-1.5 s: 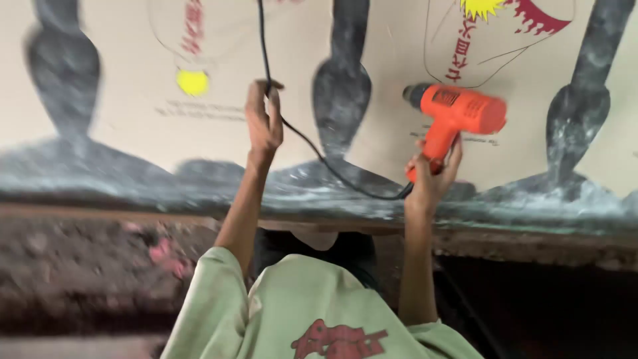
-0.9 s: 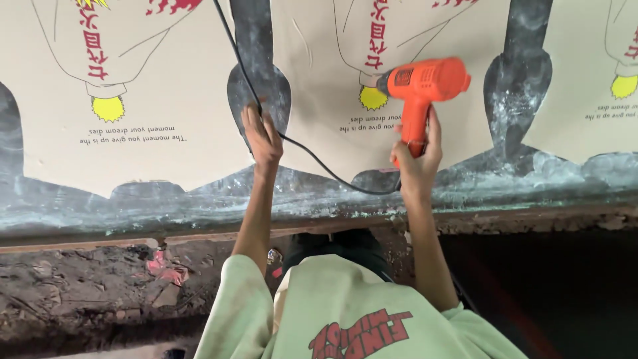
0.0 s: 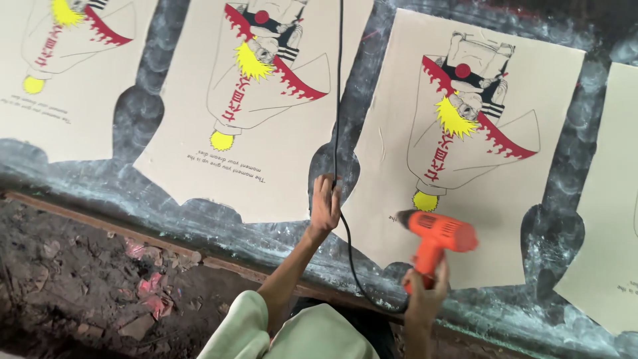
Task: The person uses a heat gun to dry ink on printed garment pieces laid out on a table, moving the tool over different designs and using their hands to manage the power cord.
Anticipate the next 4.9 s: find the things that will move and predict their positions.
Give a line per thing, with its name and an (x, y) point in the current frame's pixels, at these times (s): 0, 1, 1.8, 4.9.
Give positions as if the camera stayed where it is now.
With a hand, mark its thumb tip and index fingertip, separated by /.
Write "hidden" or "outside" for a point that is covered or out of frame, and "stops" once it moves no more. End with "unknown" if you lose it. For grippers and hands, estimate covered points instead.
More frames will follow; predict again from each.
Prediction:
orange heat gun: (437, 235) (460, 200) (480, 76) (468, 120)
black power cord: (338, 189) (341, 210) (338, 177) (355, 175)
left hand: (336, 188)/(338, 179) (336, 190)/(336, 181) (342, 177)/(340, 168) (352, 160)/(355, 160)
right hand: (413, 270)/(442, 249) (440, 236)/(468, 214) (462, 105)/(496, 71) (463, 115)/(465, 109)

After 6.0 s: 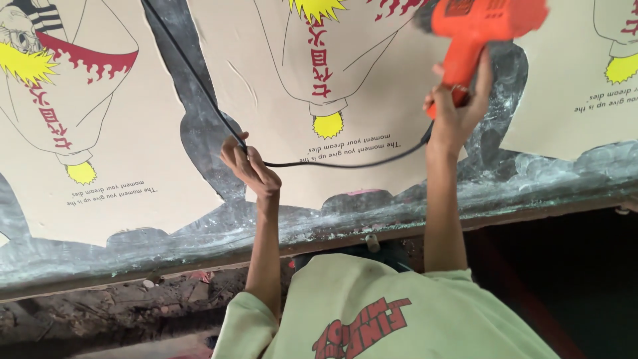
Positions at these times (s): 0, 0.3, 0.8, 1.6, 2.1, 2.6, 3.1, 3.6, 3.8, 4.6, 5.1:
orange heat gun: (474, 25) (466, 19) (399, 4) (357, 88) (455, 143) (429, 166) (405, 145) (395, 134) (396, 138) (433, 142) (403, 167)
black power cord: (261, 163) (257, 162) (248, 153) (237, 154) (222, 129) (211, 120) (260, 130) (245, 185) (241, 180) (276, 202) (275, 203)
left hand: (247, 149)/(253, 144) (246, 151)/(252, 146) (232, 140)/(239, 139) (225, 136)/(228, 134) (229, 136)/(229, 122) (242, 156)/(246, 149) (307, 213)/(300, 202) (279, 222)/(278, 216) (272, 214)/(274, 207) (292, 222)/(292, 218) (287, 225)/(288, 220)
right hand: (442, 86)/(486, 46) (445, 41)/outside outside (355, 144)/(373, 102) (411, 189)/(456, 164) (389, 197)/(433, 175) (383, 193)/(414, 154) (383, 188)/(406, 145) (383, 193)/(406, 149) (406, 189)/(438, 152) (388, 213)/(414, 176)

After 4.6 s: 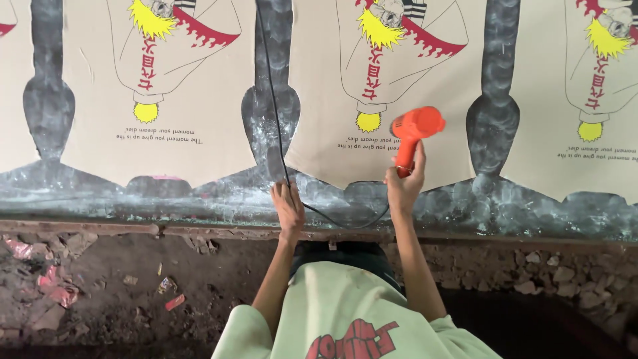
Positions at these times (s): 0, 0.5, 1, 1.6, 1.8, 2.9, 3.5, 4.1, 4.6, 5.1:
orange heat gun: (415, 130) (391, 149) (426, 152) (404, 109) (393, 113) outside outside outside (392, 17) outside
black power cord: (284, 168) (283, 167) (277, 159) (274, 161) (274, 161) (309, 112) (262, 75) (264, 100) (291, 97) (288, 73)
left hand: (294, 187)/(294, 184) (290, 189)/(291, 183) (282, 180)/(283, 173) (280, 176)/(281, 171) (279, 176)/(278, 169) (317, 118)/(314, 114) (283, 86)/(271, 82) (276, 109)/(276, 103) (293, 107)/(303, 97) (296, 84)/(297, 75)
right hand: (392, 169)/(419, 140) (375, 187)/(399, 159) (398, 187)/(429, 165) (383, 154)/(410, 123) (379, 157)/(401, 125) (460, 34)/(500, 3) outside (394, 47)/(411, 5) (393, 71)/(404, 30) outside

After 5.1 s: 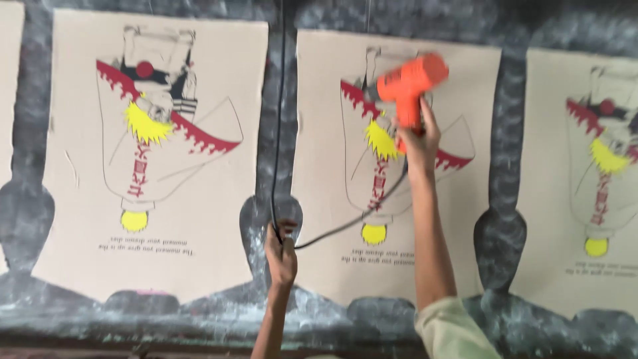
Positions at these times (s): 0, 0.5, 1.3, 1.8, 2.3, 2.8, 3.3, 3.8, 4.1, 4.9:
orange heat gun: (409, 85) (449, 92) (418, 180) (438, 248) (379, 251) (423, 145) (375, 222) (425, 255) (436, 248) (406, 245)
black power cord: (277, 231) (288, 220) (291, 228) (292, 249) (276, 264) (258, 275) (261, 260) (291, 238) (295, 230) (281, 255)
left hand: (284, 241)/(286, 234) (295, 228)/(294, 224) (292, 241)/(300, 229) (295, 272)/(303, 261) (280, 278)/(286, 273) (274, 285)/(273, 273) (274, 270)/(277, 260) (295, 243)/(300, 238) (300, 234)/(303, 229) (291, 265)/(290, 257)
right hand: (395, 123)/(418, 93) (421, 120)/(452, 99) (405, 224)/(427, 192) (416, 290)/(442, 261) (382, 303)/(392, 265) (400, 186)/(426, 160) (374, 269)/(383, 237) (405, 289)/(429, 268) (413, 280)/(442, 264) (386, 284)/(410, 260)

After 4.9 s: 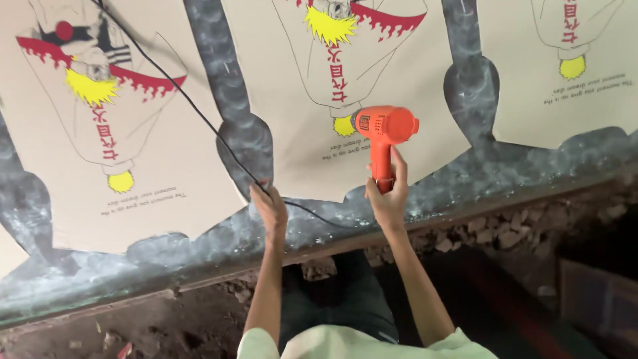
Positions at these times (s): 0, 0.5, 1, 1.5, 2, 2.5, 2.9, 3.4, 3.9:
orange heat gun: (385, 130) (391, 132) (395, 150) (436, 145) (388, 134) (377, 90) (341, 13) outside outside
black power cord: (254, 179) (261, 161) (270, 164) (259, 167) (252, 152) (257, 157) (262, 159) (257, 156) (264, 143)
left hand: (268, 187)/(264, 179) (285, 176)/(267, 167) (285, 179)/(271, 169) (291, 188)/(268, 181) (286, 188)/(267, 179) (293, 178)/(267, 168) (296, 178)/(274, 168) (292, 170)/(277, 159) (304, 146)/(298, 145)
right hand: (370, 179)/(392, 145) (370, 177)/(396, 148) (376, 194)/(400, 165) (401, 183)/(434, 160) (374, 181)/(395, 150) (369, 142)/(387, 106) (338, 73)/(350, 28) outside outside

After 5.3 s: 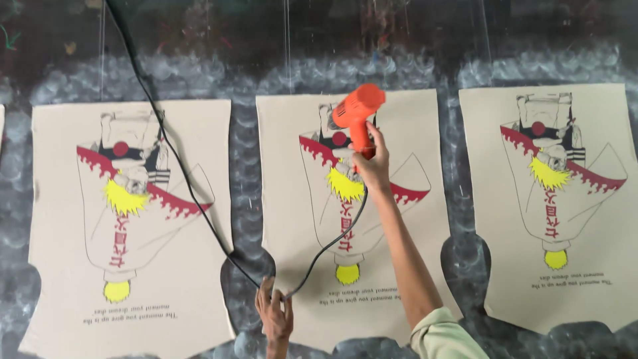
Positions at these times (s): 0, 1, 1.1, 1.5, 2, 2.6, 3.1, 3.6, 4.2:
orange heat gun: (357, 112) (399, 191) (406, 163) (390, 101) (402, 141) (328, 211) (390, 119) (434, 227) (415, 244)
black power cord: (254, 282) (252, 273) (252, 274) (253, 274) (252, 273) (254, 271) (253, 275) (258, 284) (271, 300)
left hand: (287, 294)/(281, 294) (277, 287)/(274, 293) (276, 288)/(273, 291) (281, 286)/(279, 283) (279, 284)/(278, 282) (279, 285)/(279, 281) (276, 286)/(276, 281) (281, 293)/(280, 290) (279, 304)/(282, 298)
right hand: (355, 155)/(366, 123) (393, 231)/(405, 204) (395, 201)/(412, 176) (385, 137)/(400, 109) (396, 182)/(409, 151) (349, 253)/(344, 219) (382, 139)/(401, 110) (423, 268)/(441, 239) (404, 290)/(421, 257)

